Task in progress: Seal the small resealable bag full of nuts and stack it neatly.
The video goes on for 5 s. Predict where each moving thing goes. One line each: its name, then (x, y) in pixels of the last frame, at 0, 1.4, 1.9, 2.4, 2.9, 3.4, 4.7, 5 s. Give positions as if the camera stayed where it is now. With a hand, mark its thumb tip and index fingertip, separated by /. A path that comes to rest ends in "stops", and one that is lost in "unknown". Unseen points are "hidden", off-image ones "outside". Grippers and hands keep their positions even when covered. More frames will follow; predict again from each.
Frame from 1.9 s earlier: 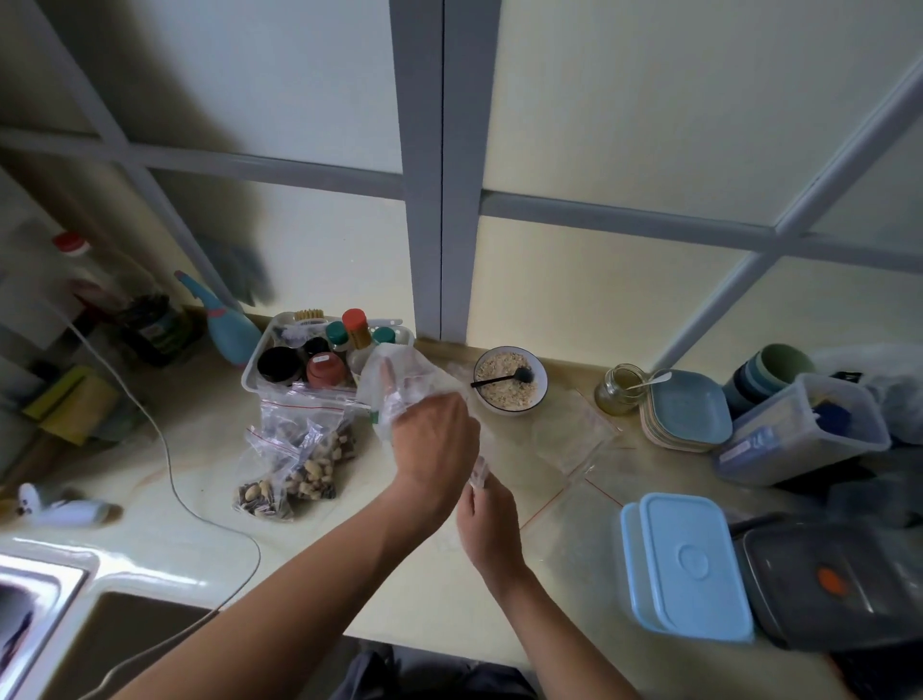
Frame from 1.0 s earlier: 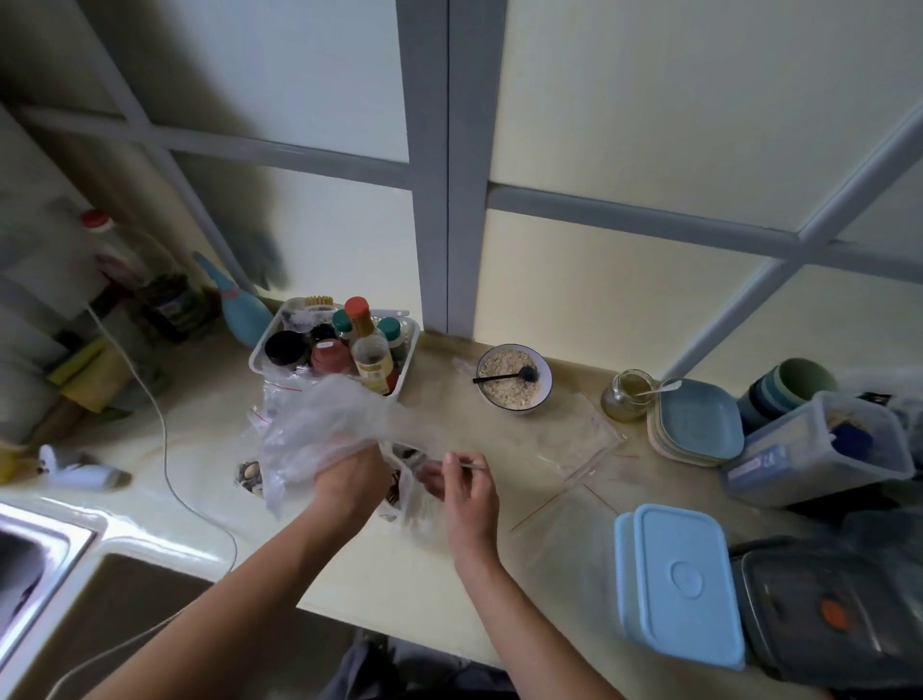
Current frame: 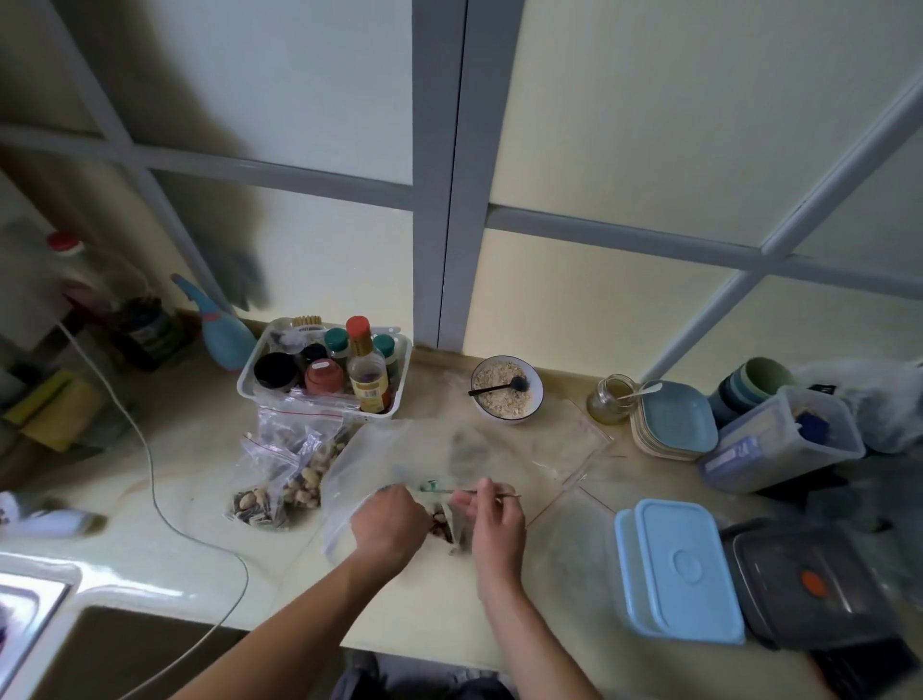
large translucent plastic bag: (392, 469) (421, 471) (434, 469) (440, 468) (445, 471) (442, 469) (437, 472) (420, 474)
long metal spoon: (459, 491) (409, 482) (413, 466) (419, 458) (420, 452) (413, 451) (410, 452) (400, 462)
small resealable bag of nuts: (440, 522) (384, 521) (400, 510) (401, 501) (396, 488) (388, 488) (384, 482) (378, 483)
left hand: (404, 515)/(404, 514) (392, 496)/(402, 493) (397, 480)/(385, 492) (397, 475)/(391, 477) (385, 467)/(388, 465) (383, 458)/(387, 459) (379, 462)/(379, 458) (377, 467)/(368, 472)
right hand: (485, 482)/(474, 495) (464, 505)/(496, 489) (480, 452)/(483, 472) (496, 483)/(490, 471) (489, 472)/(483, 460) (487, 473)/(488, 470) (482, 473)/(480, 465) (465, 468)/(470, 462)

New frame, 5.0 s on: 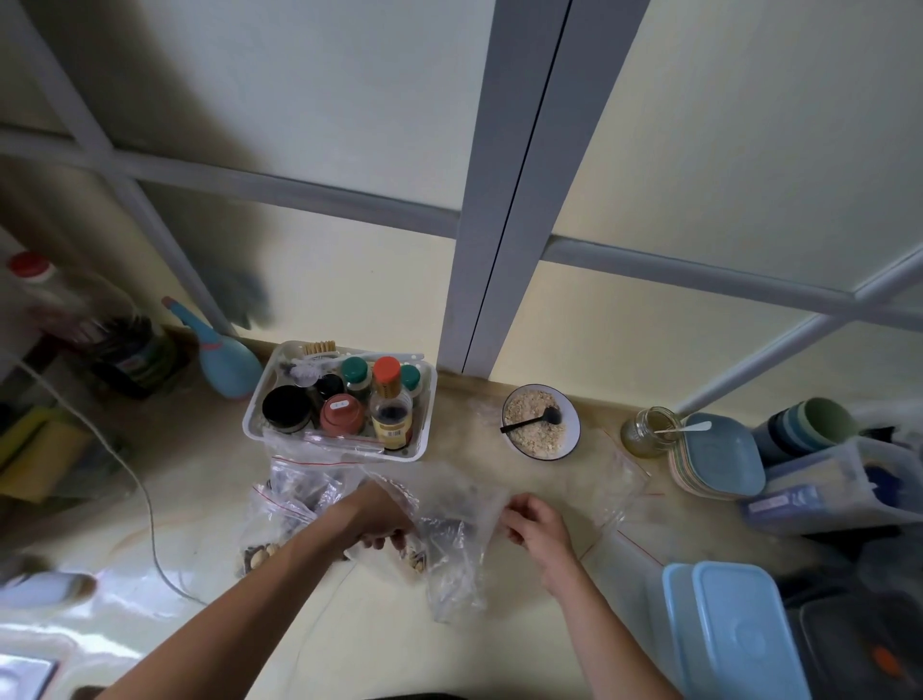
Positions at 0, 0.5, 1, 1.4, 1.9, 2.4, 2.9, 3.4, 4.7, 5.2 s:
large translucent plastic bag: (456, 534) (438, 536) (445, 531) (452, 530) (458, 533) (456, 530) (460, 528) (459, 521) (451, 521) (449, 512)
long metal spoon: (437, 527) (416, 533) (420, 537) (429, 531) (433, 530) (434, 529) (438, 531) stops
small resealable bag of nuts: (412, 553) (379, 556) (389, 556) (404, 556) (410, 555) (411, 556) (415, 556) (417, 562) hidden hidden
left hand: (410, 531)/(403, 543) (391, 551)/(389, 550) (395, 552)/(389, 551) (400, 536)/(398, 543) (400, 530)/(398, 542) (404, 535)/(401, 545) (407, 541)/(404, 551) stops
right hand: (500, 519)/(507, 514) (502, 511)/(497, 502) (510, 510)/(499, 486) (505, 510)/(498, 510) (518, 508)/(516, 512) (519, 514)/(515, 525) (509, 530)/(503, 533) (525, 521)/(523, 517) (507, 527)/(520, 526) (512, 515)/(513, 530)

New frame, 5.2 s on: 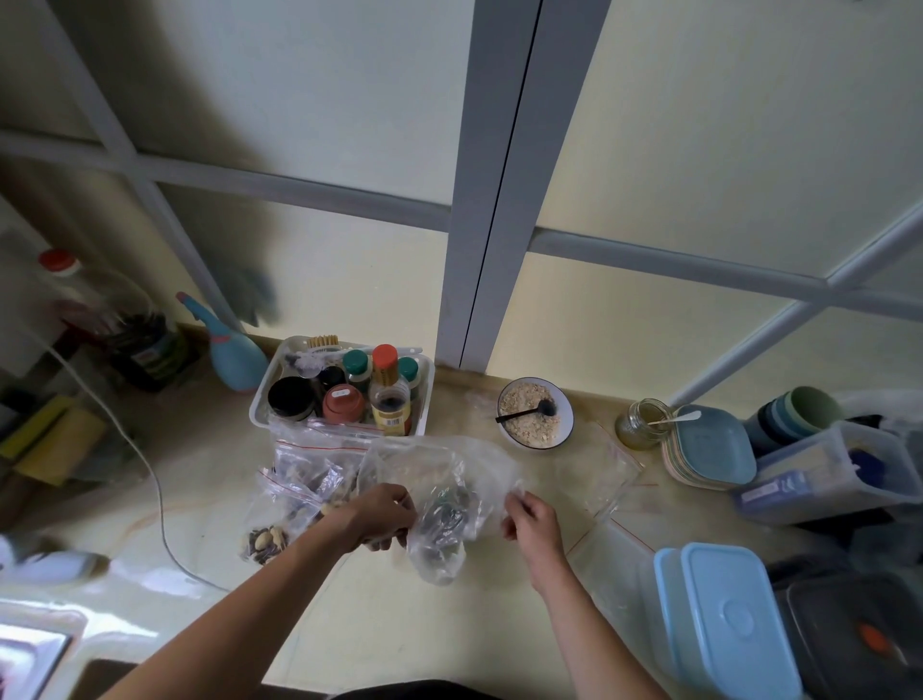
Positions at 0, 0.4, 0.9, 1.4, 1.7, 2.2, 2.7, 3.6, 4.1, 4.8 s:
large translucent plastic bag: (444, 495) (447, 501) (453, 499) (463, 511) (452, 499) (467, 501) (462, 506) (459, 510) (472, 514) (461, 512)
long metal spoon: (437, 512) (438, 510) (442, 505) (436, 518) (431, 527) (442, 541) (430, 556) (511, 512) (555, 518) (540, 529)
small resealable bag of nuts: hidden hidden (413, 546) (423, 553) (412, 561) (420, 561) (414, 574) (440, 567) (451, 564) (465, 557)
left hand: (402, 522)/(408, 522) (408, 526)/(408, 524) (408, 526)/(408, 522) (411, 527)/(413, 535) (415, 534)/(420, 541) (425, 529)/(433, 541) (419, 538)/(432, 551) (428, 533)/(422, 535) (464, 540)/(435, 526) (465, 536)/(451, 505)
right hand: (506, 499)/(507, 513) (504, 509)/(505, 514) (510, 501)/(513, 507) (514, 554)/(511, 559) (414, 632)/(405, 643) (457, 556)/(451, 544) (425, 582)/(426, 549) (548, 504)/(537, 504) (632, 505)/(599, 509) (578, 501)/(557, 505)

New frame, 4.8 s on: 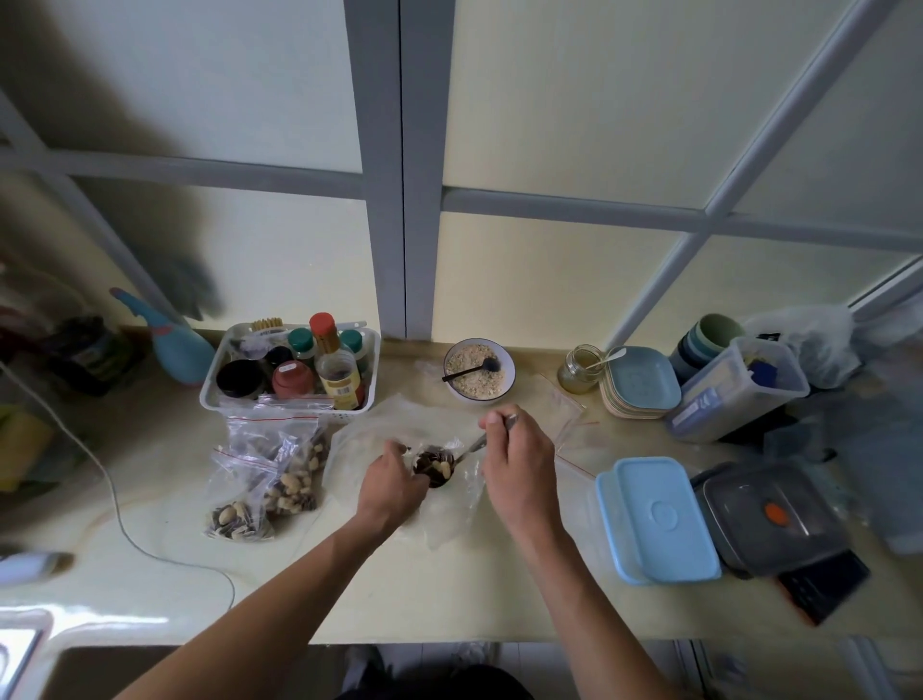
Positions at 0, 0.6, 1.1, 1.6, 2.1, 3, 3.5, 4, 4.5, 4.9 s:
large translucent plastic bag: (411, 459) (410, 453) (415, 464) (422, 453) (418, 451) (432, 464) (455, 470) (475, 479) (480, 465) (429, 452)
long metal spoon: (469, 447) (435, 457) (444, 428) (458, 439) (464, 450) (462, 459) (470, 462) (496, 451) (490, 465) (468, 458)
small resealable bag of nuts: (418, 498) (410, 502) (406, 499) (410, 486) (405, 482) (420, 464) (439, 461) (468, 461) (463, 478) (411, 476)
left hand: (416, 479)/(401, 455) (418, 460)/(400, 447) (408, 459)/(391, 445) (388, 461)/(381, 445) (383, 496)/(382, 462) (398, 444)/(394, 432) (417, 425)/(412, 420) (449, 417)/(447, 408) (444, 430)/(442, 419) (363, 444)/(361, 424)
right hand: (497, 416)/(484, 427) (450, 462)/(427, 464) (474, 430)/(455, 437) (477, 432)/(464, 429) (481, 442)/(474, 446) (479, 437)/(479, 453) (487, 450)/(489, 462) (508, 435)/(498, 448) (507, 461)/(498, 459) (508, 451)/(493, 452)

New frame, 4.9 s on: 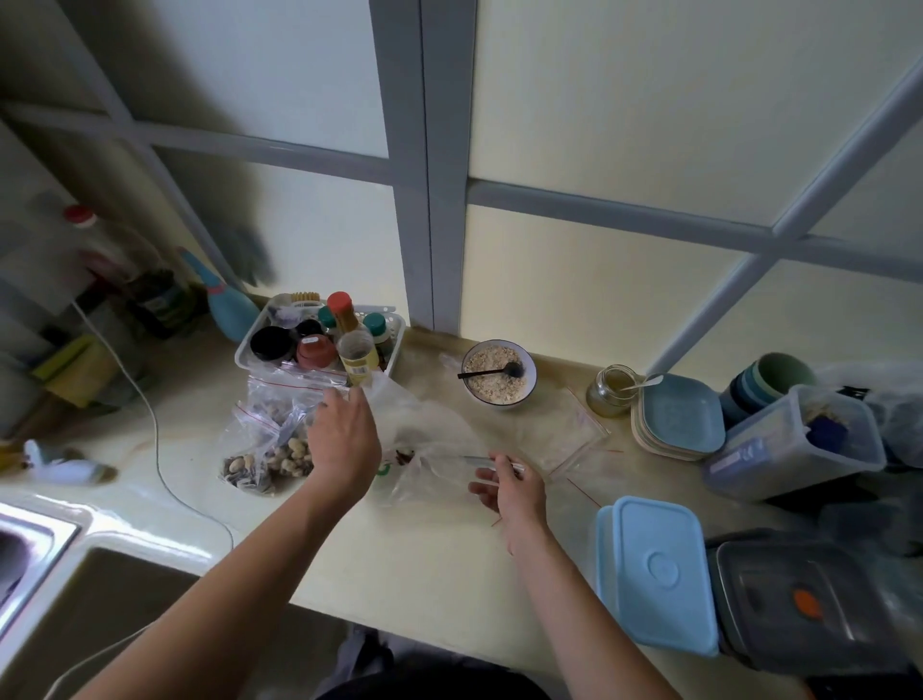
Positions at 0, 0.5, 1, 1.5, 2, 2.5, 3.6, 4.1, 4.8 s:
large translucent plastic bag: (415, 445) (420, 447) (421, 459) (419, 452) (413, 458) (406, 452) (450, 437) (416, 438) (417, 451)
long metal spoon: (459, 459) (463, 434) (449, 432) (392, 455) (435, 416) (442, 444) (478, 456) (475, 436) (463, 435)
small resealable bag of nuts: (392, 465) (380, 470) (385, 470) (387, 470) (375, 467) (375, 457) (443, 434) (385, 450) (389, 464)
left hand: (350, 424)/(354, 405) (367, 437)/(358, 432) (365, 439)/(354, 448) (371, 435)/(362, 446) (349, 435)/(344, 441) (360, 428)/(348, 435) (426, 398)/(421, 404) (354, 421)/(359, 424) (355, 433)/(351, 398)
right hand: (502, 460)/(486, 459) (522, 413)/(499, 421) (520, 395)/(493, 413) (412, 459)/(394, 452) (482, 410)/(465, 403) (459, 441)/(454, 445) (509, 452)/(493, 460) (531, 421)/(507, 429) (518, 385)/(498, 405)

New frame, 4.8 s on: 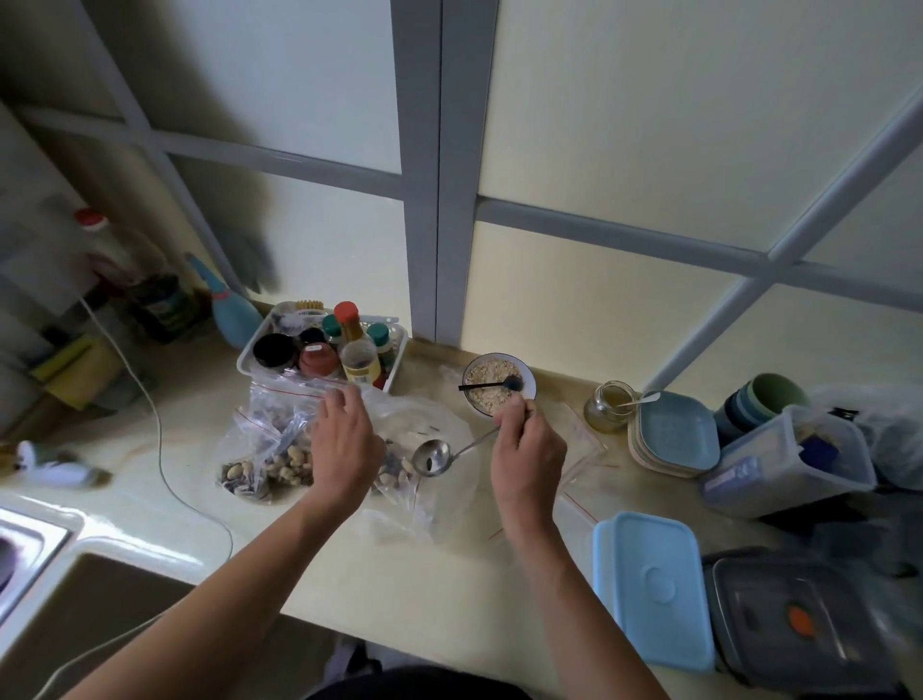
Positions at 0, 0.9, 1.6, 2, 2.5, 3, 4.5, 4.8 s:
large translucent plastic bag: (418, 462) (393, 464) stops
long metal spoon: (467, 446) (469, 457) (447, 457) (403, 429) (405, 397) (431, 438) hidden hidden
small resealable bag of nuts: (391, 473) hidden hidden (380, 464) (373, 462) (386, 457) (445, 479) (444, 470)
left hand: (358, 442)/(355, 406) (434, 506)/(404, 464) (408, 466)/(396, 472) (366, 427)/(355, 440) (367, 429)/(358, 438) (369, 437)/(363, 444) (420, 457)/(410, 460) (389, 421)/(410, 448)
right hand: (524, 398)/(502, 417) (525, 410)/(503, 430) (482, 424)/(471, 439) (430, 440)/(423, 444) (449, 402)/(450, 410) (475, 429)/(465, 445) (462, 445)/(458, 458) (468, 417)/(461, 432)

